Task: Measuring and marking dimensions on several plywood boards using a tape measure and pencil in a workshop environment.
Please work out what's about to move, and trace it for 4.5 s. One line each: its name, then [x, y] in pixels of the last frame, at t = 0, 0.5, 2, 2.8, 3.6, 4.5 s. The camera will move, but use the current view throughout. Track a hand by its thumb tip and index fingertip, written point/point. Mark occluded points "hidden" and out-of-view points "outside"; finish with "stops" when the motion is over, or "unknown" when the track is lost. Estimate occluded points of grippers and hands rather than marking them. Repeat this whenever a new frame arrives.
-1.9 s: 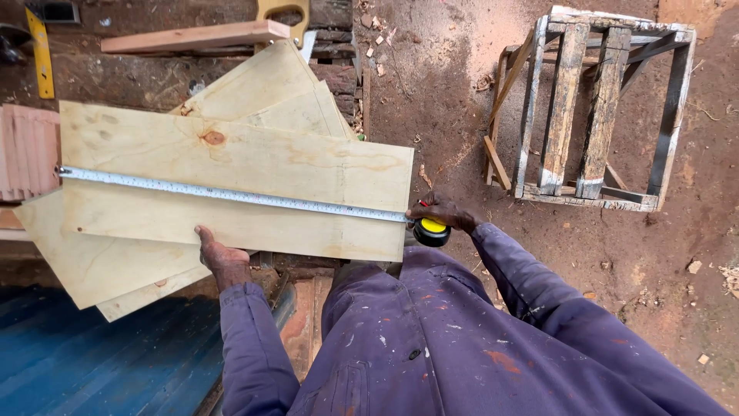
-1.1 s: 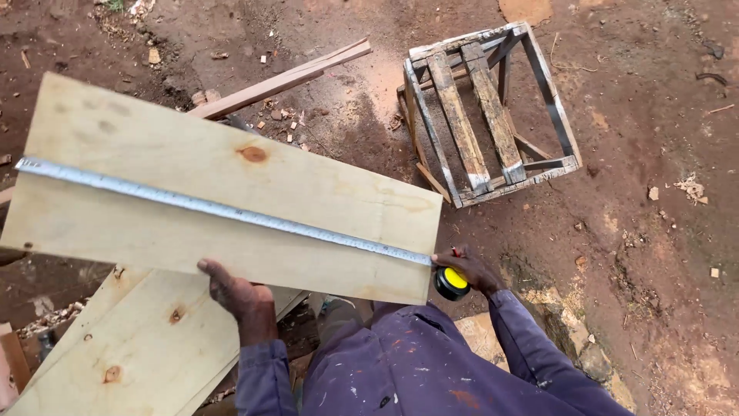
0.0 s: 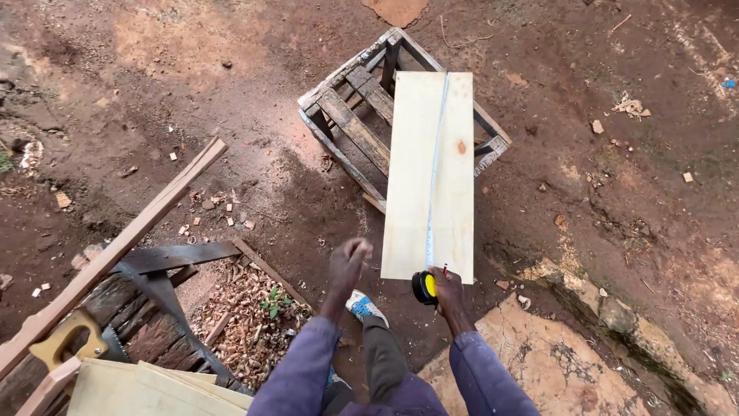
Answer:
plywood board with one large knot: [431, 173] [410, 176] stops
plywood board with two knots: [185, 399] [185, 399] [185, 399] outside [224, 402] [229, 390]
black and yellow tape measure: [426, 287] [416, 240] outside outside outside outside
red pencil: [445, 269] [433, 223] [291, 407] hidden outside outside
left hand: [370, 243]/[372, 244] [344, 387]/[348, 383] outside outside outside outside
right hand: [431, 270]/[430, 277] [419, 222]/[413, 223] outside outside outside outside

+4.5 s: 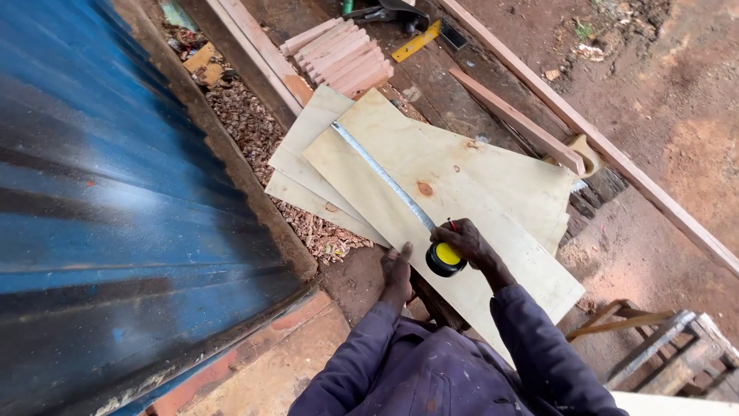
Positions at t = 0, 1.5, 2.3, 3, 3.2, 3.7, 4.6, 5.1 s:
plywood board with two knots: [439, 220] [422, 209] [524, 238] outside outside outside outside outside
black and yellow tape measure: [446, 257] [568, 369] outside outside outside outside outside [489, 314]
red pencil: [451, 225] [583, 344] outside outside outside outside outside [493, 278]
left hand: [409, 246]/[410, 246] [391, 232]/[385, 239] [472, 257]/[444, 266] outside outside outside [443, 290]/[441, 288] [373, 236]/[380, 239]
right hand: [435, 232]/[439, 243] [561, 342]/[558, 347] outside outside outside outside [648, 414]/[624, 406] [465, 278]/[473, 301]

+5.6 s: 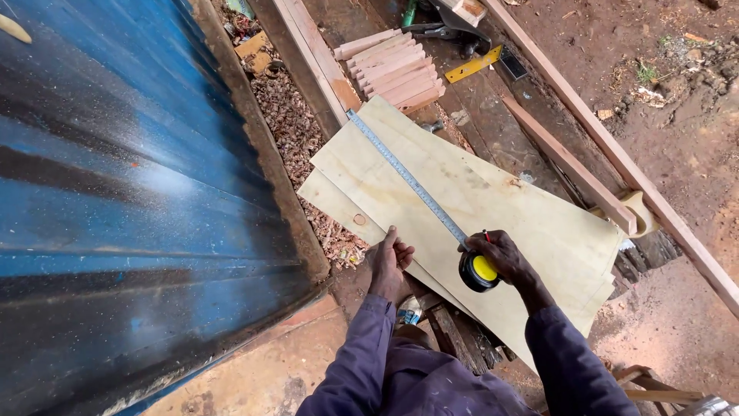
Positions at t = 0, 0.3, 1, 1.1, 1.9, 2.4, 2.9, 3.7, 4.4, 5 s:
plywood board with brown grain streak: [456, 225] [450, 223] [443, 218] [442, 224] [459, 245] [433, 222] [445, 218] [462, 204] outside outside
black and yellow tape measure: [479, 270] [496, 299] [513, 319] [512, 322] [478, 322] [588, 407] outside outside outside outside
red pencil: [486, 237] [511, 269] [527, 287] [523, 287] [489, 288] [601, 372] [607, 384] [621, 414] outside outside
left hand: [392, 226]/[399, 241] [376, 227]/[375, 239] [418, 229]/[409, 215] [411, 229]/[408, 220] [401, 229]/[401, 227] [389, 221]/[387, 225] [404, 221]/[388, 227] [411, 206]/[388, 212] outside outside
right hand: [465, 236]/[471, 256] [485, 266]/[485, 283] [506, 285]/[493, 295] [508, 288]/[497, 293] [464, 283]/[473, 306] [573, 369]/[580, 387] [586, 383]/[583, 392] [600, 409]/[591, 413] outside outside

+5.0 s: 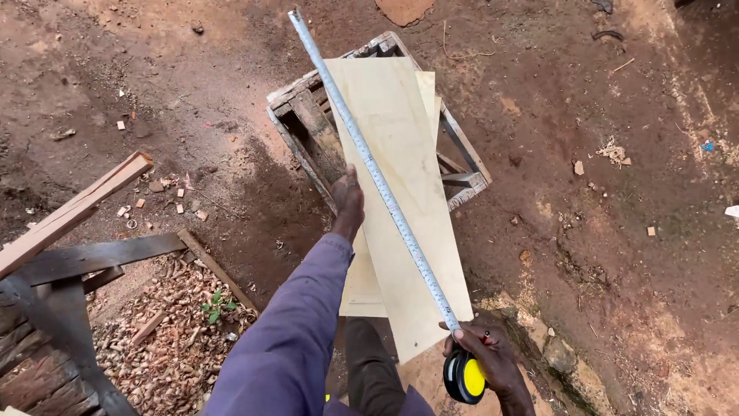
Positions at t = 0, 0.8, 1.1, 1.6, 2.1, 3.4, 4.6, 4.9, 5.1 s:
plywood board with three knots: outside outside outside outside outside outside [299, 256] [385, 224] [412, 215]
black and yellow tape measure: [465, 377] [322, 409] outside outside outside outside outside [445, 400] [475, 362]
red pencil: [486, 337] hidden hidden outside outside outside hidden hidden [502, 337]
left hand: [352, 166]/[349, 191] outside outside outside outside outside [195, 349]/[213, 341] [348, 256]/[354, 252] [367, 201]/[354, 209]
right hand: [457, 329]/[443, 334] [278, 382]/[288, 395] outside outside outside outside outside unknown

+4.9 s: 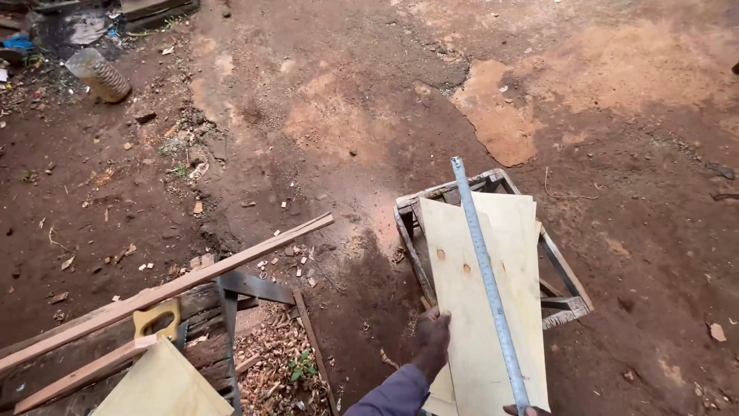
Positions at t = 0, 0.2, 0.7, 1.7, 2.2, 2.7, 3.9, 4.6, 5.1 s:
plywood board with three knots: [479, 312] [508, 310] [506, 281] stops
plywood board with nail holes and edge knot: [156, 387] [156, 387] [156, 387] [156, 387] outside outside outside outside outside
left hand: [450, 310]/[456, 308] [471, 274]/[458, 279] [388, 361]/[392, 370] outside outside outside outside outside outside

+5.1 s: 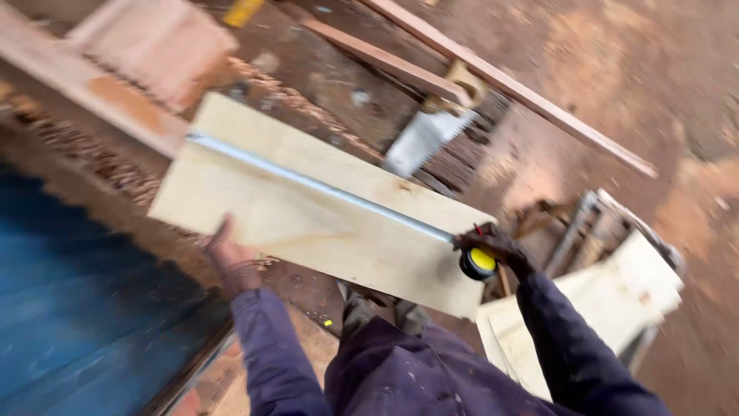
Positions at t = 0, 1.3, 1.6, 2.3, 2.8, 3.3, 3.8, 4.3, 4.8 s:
plywood board with nail holes and edge knot: [323, 208] [311, 210] [322, 224] [385, 227] [350, 179] [358, 218] [373, 228] [480, 265] [480, 265]
black and yellow tape measure: [478, 261] [515, 268] [523, 292] [440, 351] [523, 340] [546, 334] [571, 334] [547, 336] outside
red pencil: hidden [515, 239] [518, 260] [421, 315] [530, 296] [562, 295] [590, 296] [584, 308] [643, 304]
left hand: [238, 205]/[214, 206] [217, 203]/[194, 198] [212, 221]/[212, 214] [247, 252]/[250, 241] [228, 286]/[236, 281] [266, 337]/[274, 324] [305, 329]/[320, 312] [529, 287]/[536, 287] outside/[560, 414]
right hand: [455, 237]/[465, 249] [498, 247]/[498, 253] [497, 264]/[522, 273] [412, 332]/[427, 329] [497, 300]/[521, 315] [527, 297]/[550, 314] [560, 295]/[561, 310] [562, 306]/[559, 318] [633, 296]/[595, 313]

